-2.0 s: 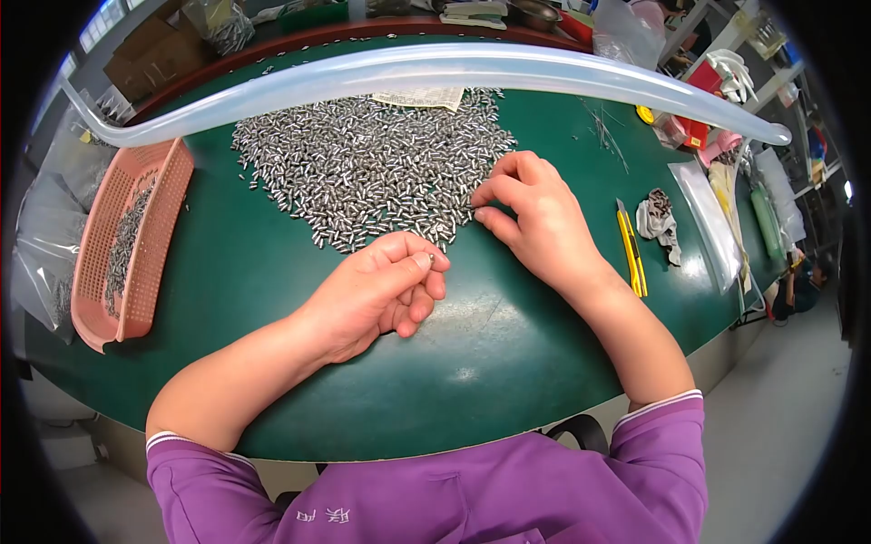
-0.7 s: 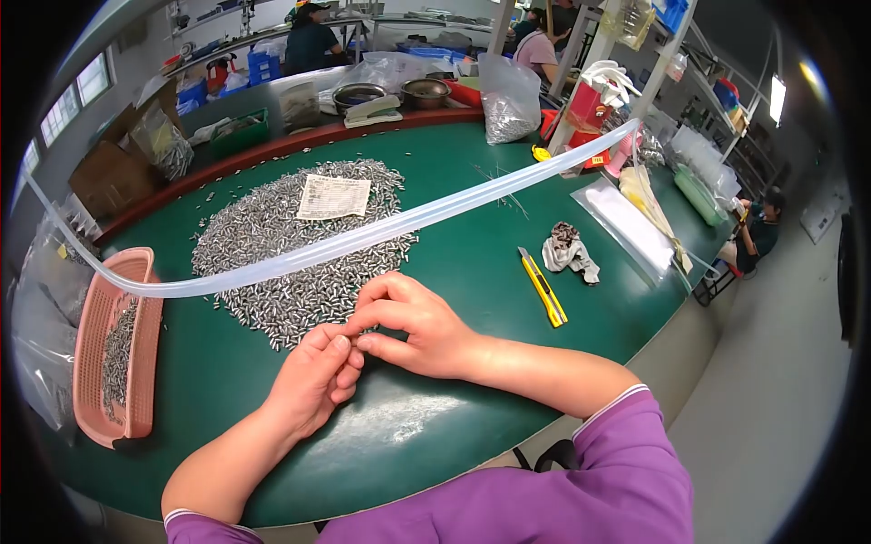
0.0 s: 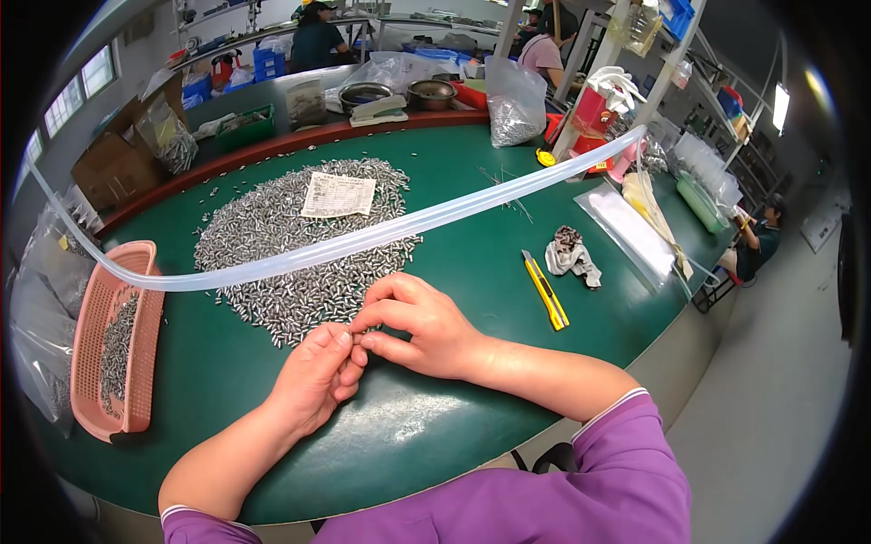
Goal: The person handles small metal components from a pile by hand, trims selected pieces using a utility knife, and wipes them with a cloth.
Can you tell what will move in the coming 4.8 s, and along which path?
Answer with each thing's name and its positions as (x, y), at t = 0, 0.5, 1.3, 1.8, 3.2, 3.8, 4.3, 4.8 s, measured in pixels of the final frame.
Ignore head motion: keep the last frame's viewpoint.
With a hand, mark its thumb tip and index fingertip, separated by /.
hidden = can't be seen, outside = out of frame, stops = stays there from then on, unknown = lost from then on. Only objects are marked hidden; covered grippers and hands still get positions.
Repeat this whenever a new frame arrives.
left hand: (345, 329)/(351, 339) (345, 330)/(352, 340) (344, 329)/(352, 340) (347, 330)/(351, 343) (353, 338)/(357, 337) stops
right hand: (368, 342)/(359, 323) (369, 341)/(362, 326) (370, 342)/(368, 329) (374, 345)/(374, 333) unknown

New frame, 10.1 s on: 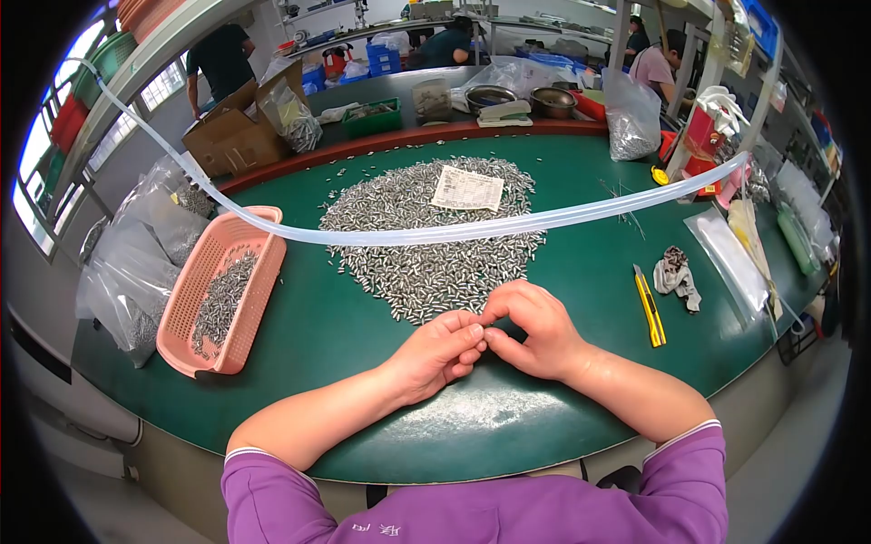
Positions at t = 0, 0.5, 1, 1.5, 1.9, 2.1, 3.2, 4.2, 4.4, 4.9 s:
small metal components: (483, 326) (484, 326) (482, 324) (481, 325) (483, 326) (484, 329) (483, 327) (481, 326) (476, 322) (498, 362)
left hand: (479, 326)/(484, 325) (478, 324)/(484, 325) (478, 322)/(483, 324) (476, 321)/(483, 322) (481, 330)/(485, 323) (483, 330)/(483, 324) (477, 324)/(481, 325) (475, 318)/(475, 325) (473, 314)/(472, 322) (498, 365)/(494, 358)
right hand: (490, 332)/(491, 318) (490, 333)/(493, 318) (490, 331)/(490, 315) (489, 330)/(487, 315) (489, 331)/(490, 316) (489, 333)/(490, 318) (490, 330)/(494, 319) (490, 332)/(497, 321) (492, 334)/(497, 319) (691, 284)/(693, 269)

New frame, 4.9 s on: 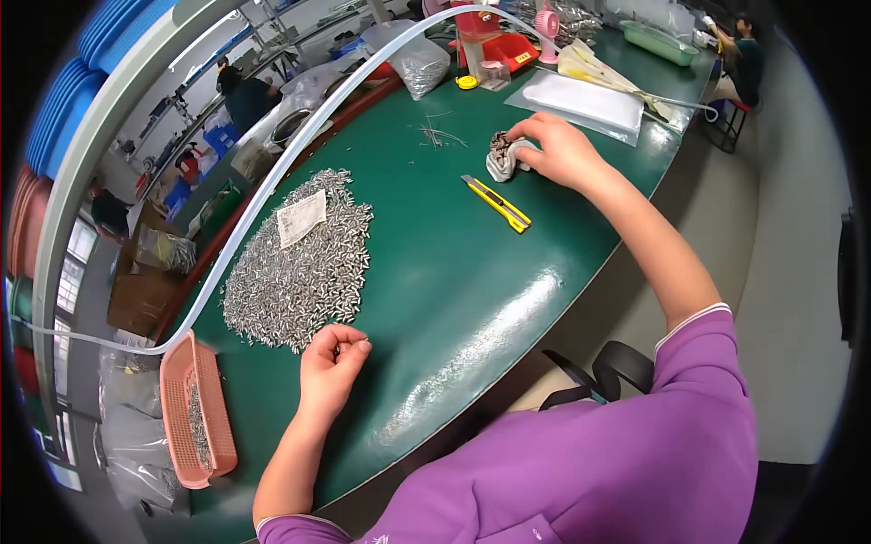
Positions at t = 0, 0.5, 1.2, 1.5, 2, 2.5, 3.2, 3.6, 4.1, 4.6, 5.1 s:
yellow utility knife: (497, 204) (504, 210) (486, 367) (455, 384) (444, 387) (442, 384) (573, 148) (580, 158) stops
crumpled gray cloth: (506, 156) (506, 156) (506, 156) (506, 156) (506, 156) (506, 156) (506, 156) (501, 159) (385, 398) (512, 190) (447, 247)
small metal components: (366, 340) (414, 373) (406, 373) (406, 375) (407, 377) (406, 378) (341, 382) (330, 401) (282, 393) (297, 374) (327, 344)
left hand: (367, 343)/(362, 339) (413, 380)/(401, 375) (403, 381)/(396, 375) (401, 382)/(395, 379) (403, 383)/(395, 385) (404, 385)/(394, 386) (338, 380)/(343, 383) (319, 397)/(322, 399) (270, 389)/(279, 391) (283, 370)/(291, 372) (316, 336)/(319, 340)
right hand: (516, 154)/(510, 140) (532, 223)/(517, 195) (521, 388)/(493, 356) (502, 402)/(463, 377) (485, 411)/(451, 379) (488, 402)/(444, 378) (594, 180)/(569, 148) (488, 159)/(491, 141) (404, 441)/(390, 432) (504, 212)/(472, 200) (453, 282)/(414, 282)

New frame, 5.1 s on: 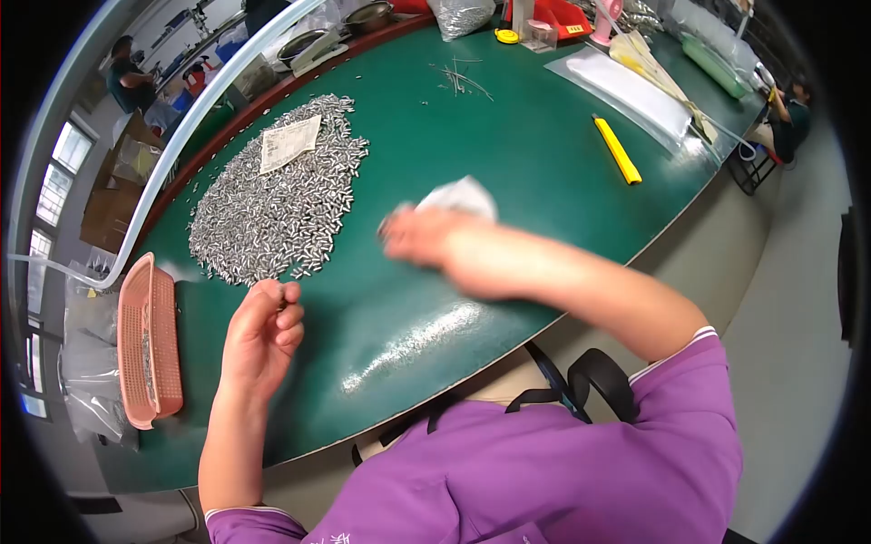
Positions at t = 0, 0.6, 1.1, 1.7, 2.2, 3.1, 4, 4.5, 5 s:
crumpled gray cloth: (446, 207) (505, 135) stops
small metal components: (283, 299) (311, 276) (304, 272) (300, 265) (297, 261) (297, 284) (295, 288) (297, 289) (307, 267)
left hand: (271, 288)/(274, 293) (308, 277)/(314, 266) (300, 271)/(299, 265) (297, 268)/(307, 259) (293, 266)/(300, 265) (293, 268)/(307, 260) (291, 261)/(306, 265) (294, 265)/(310, 261) (302, 266)/(313, 264)
right hand: (445, 250)/(399, 240) (359, 198)/(350, 186) (352, 199)/(351, 194) (303, 261)/(300, 255) (303, 264)/(293, 251) (348, 207)/(343, 197) (336, 210)/(328, 203) (344, 228)/(339, 220) (311, 252)/(307, 244)

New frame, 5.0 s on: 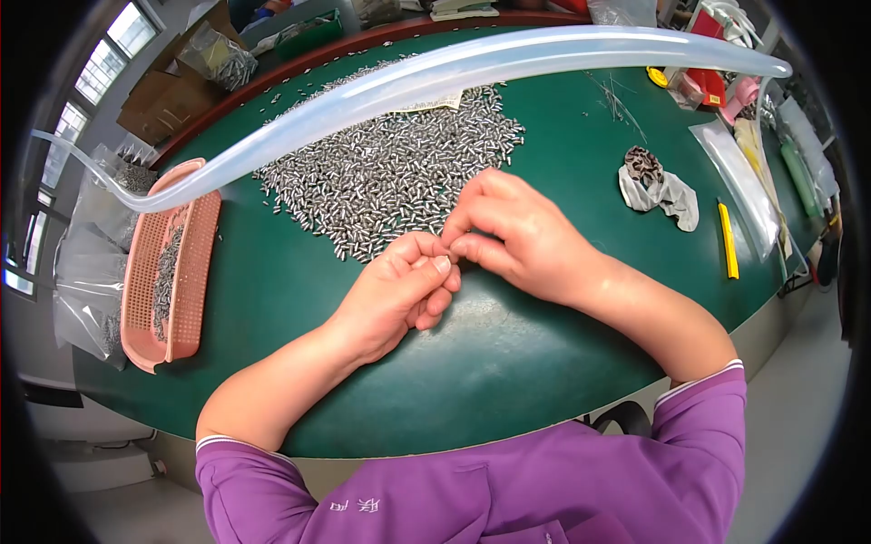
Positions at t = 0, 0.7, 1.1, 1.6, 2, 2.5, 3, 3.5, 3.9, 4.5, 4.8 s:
small metal components: (450, 258) (430, 273) (448, 249) (430, 277) (452, 238) (441, 256) (430, 274) (433, 270) (436, 266) (446, 258) (451, 253)
left hand: (445, 256)/(454, 255) (429, 244)/(455, 251) (442, 254)/(453, 251) (433, 247)/(459, 252) (447, 258)/(457, 249) (439, 249)/(451, 254) (426, 242)/(456, 250) (444, 257)/(453, 243) (434, 247)/(447, 252) (437, 250)/(454, 247) (446, 259)/(453, 255)
right hand: (463, 242)/(462, 232) (495, 215)/(496, 205) (459, 241)/(453, 231) (501, 207)/(498, 197) (470, 237)/(471, 226) (487, 206)/(482, 192) (507, 200)/(502, 189) (461, 246)/(453, 239) (519, 176)/(514, 163) (481, 232)/(481, 218) (469, 247)/(469, 232)

